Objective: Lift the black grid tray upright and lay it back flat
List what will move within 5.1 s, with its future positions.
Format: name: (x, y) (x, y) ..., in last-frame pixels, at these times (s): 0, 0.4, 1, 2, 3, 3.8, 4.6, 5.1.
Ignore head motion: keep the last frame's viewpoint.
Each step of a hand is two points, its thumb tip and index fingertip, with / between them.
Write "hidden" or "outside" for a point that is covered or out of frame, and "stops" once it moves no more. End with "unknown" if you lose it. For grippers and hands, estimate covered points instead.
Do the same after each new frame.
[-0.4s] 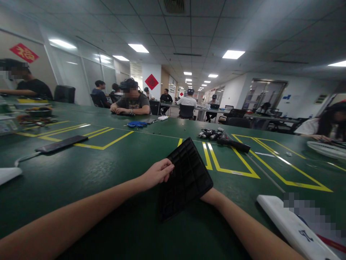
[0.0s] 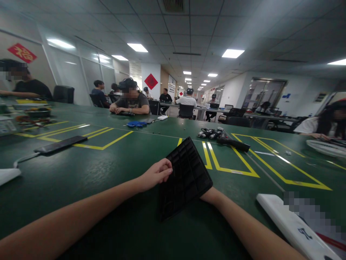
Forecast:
black grid tray: (184, 178) (186, 178) (189, 176) (189, 176) (117, 146) (117, 146) (117, 146) (135, 144)
small black block with shiny top: hidden hidden hidden hidden (233, 167) (233, 167) (221, 161) (214, 161)
left hand: (173, 170)/(171, 171) (174, 171)/(170, 173) (176, 172)/(172, 173) (176, 181)/(175, 170) (138, 147)/(143, 142) (184, 197)/(190, 185) unknown
right hand: (183, 182)/(180, 166) (182, 183)/(180, 168) (185, 180)/(181, 169) (184, 180)/(180, 164) (206, 160)/(210, 151) (218, 161)/(220, 156) (219, 163)/(222, 160) (213, 164)/(214, 156)

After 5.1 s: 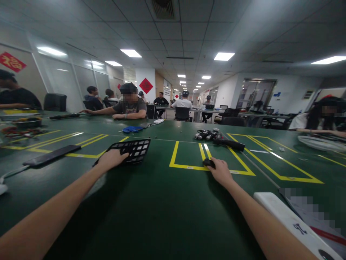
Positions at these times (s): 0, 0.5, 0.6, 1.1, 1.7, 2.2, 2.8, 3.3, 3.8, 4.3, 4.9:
black grid tray: (126, 153) (183, 172) (184, 175) (184, 179) (184, 177) (184, 178) (185, 177) (183, 179) (183, 178) (183, 178) (175, 162)
left hand: (130, 153)/(122, 158) (174, 174)/(172, 169) (174, 176)/(172, 169) (175, 180)/(174, 173) (167, 160)/(162, 168) (173, 171)/(171, 171) (173, 171)/(171, 172) (173, 174)/(170, 174) (172, 173)/(171, 173) (167, 167)/(166, 166) (163, 165)/(159, 160)
right hand: (209, 166)/(210, 158) (183, 179)/(179, 170) (183, 179)/(179, 169) (180, 184)/(175, 171) (181, 183)/(177, 168) (182, 181)/(178, 168) (182, 181)/(179, 168) (181, 182)/(179, 167) (182, 182)/(179, 167) (182, 182)/(179, 167) (188, 172)/(185, 161)

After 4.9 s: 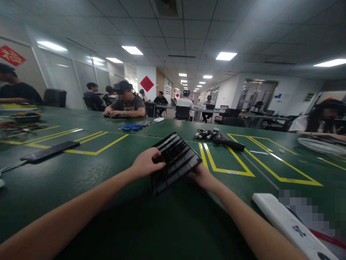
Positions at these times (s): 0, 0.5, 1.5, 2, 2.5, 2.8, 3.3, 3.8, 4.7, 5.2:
black grid tray: (174, 162) (154, 159) (120, 154) (120, 154) (120, 154) (120, 155) (143, 150) (175, 171) (178, 177) (178, 177)
small black block with shiny top: hidden (215, 164) (215, 164) (215, 164) (215, 164) (214, 164) (202, 163) hidden hidden hidden
small metal fastener: hidden hidden (152, 162) hidden hidden hidden hidden hidden hidden (170, 169)
right hand: (188, 172)/(184, 161) (213, 165)/(216, 159) (213, 163)/(216, 159) (213, 164)/(216, 164) (213, 164)/(216, 164) (213, 165)/(216, 164) (201, 166)/(201, 159) (182, 179)/(181, 166) (180, 182)/(171, 177) (180, 181)/(171, 175)

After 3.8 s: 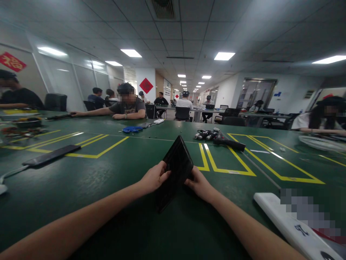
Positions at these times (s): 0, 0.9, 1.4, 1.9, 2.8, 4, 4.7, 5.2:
black grid tray: (175, 172) (179, 178) (179, 178) (178, 179) (177, 178) hidden (120, 156) (120, 156)
small black block with shiny top: hidden hidden hidden hidden hidden (213, 164) (220, 167) (213, 163)
left hand: (171, 171)/(167, 172) (164, 166)/(164, 165) (169, 171)/(168, 172) (171, 173)/(169, 172) (167, 170)/(166, 170) unknown
right hand: (182, 180)/(181, 167) (181, 183)/(172, 178) (180, 182)/(171, 177) (180, 182)/(171, 177) (177, 182)/(170, 170) (212, 165)/(217, 158) (190, 170)/(189, 161) (211, 166)/(213, 162)

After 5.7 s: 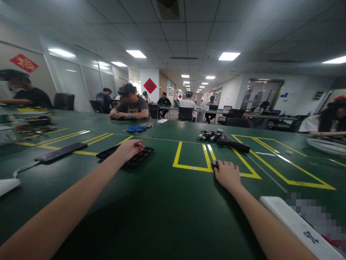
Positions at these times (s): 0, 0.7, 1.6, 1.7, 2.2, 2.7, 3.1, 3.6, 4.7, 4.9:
black grid tray: (127, 155) (155, 149) (183, 179) stops
small black block with shiny top: (217, 165) (201, 165) hidden hidden hidden hidden hidden hidden hidden hidden
right hand: (216, 168)/(217, 163) (201, 170)/(203, 156) (183, 180)/(178, 171) (182, 181)/(177, 171) (183, 180)/(176, 170) (184, 179)/(178, 168) (184, 181)/(178, 171) (184, 182)/(178, 170) (181, 180)/(177, 168) (180, 184)/(177, 170)

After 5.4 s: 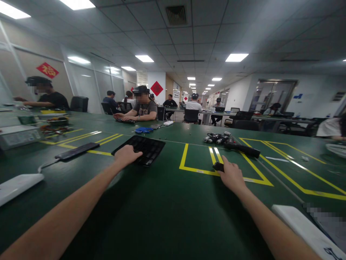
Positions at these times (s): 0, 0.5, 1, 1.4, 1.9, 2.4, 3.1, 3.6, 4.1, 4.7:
black grid tray: (141, 150) (138, 155) (138, 155) (138, 155) (141, 155) (138, 155) (189, 175) (192, 183) (194, 181) hidden
small black block with shiny top: (220, 167) (231, 173) (231, 173) (223, 168) (223, 168) (221, 169) hidden hidden hidden hidden
left hand: (144, 152)/(135, 155) (148, 152)/(152, 149) (174, 166)/(175, 162) (172, 171)/(169, 173) (140, 148)/(136, 150) (141, 157)/(130, 160) (184, 183)/(180, 170) (181, 175)/(179, 168) (173, 164)/(169, 172) (181, 173)/(179, 175)
right hand: (220, 170)/(222, 156) (209, 170)/(210, 157) (200, 174)/(198, 166) (222, 171)/(224, 168) (222, 171)/(224, 168) (221, 171)/(221, 165) (192, 184)/(188, 174) (187, 186)/(184, 171) (189, 186)/(183, 174) unknown

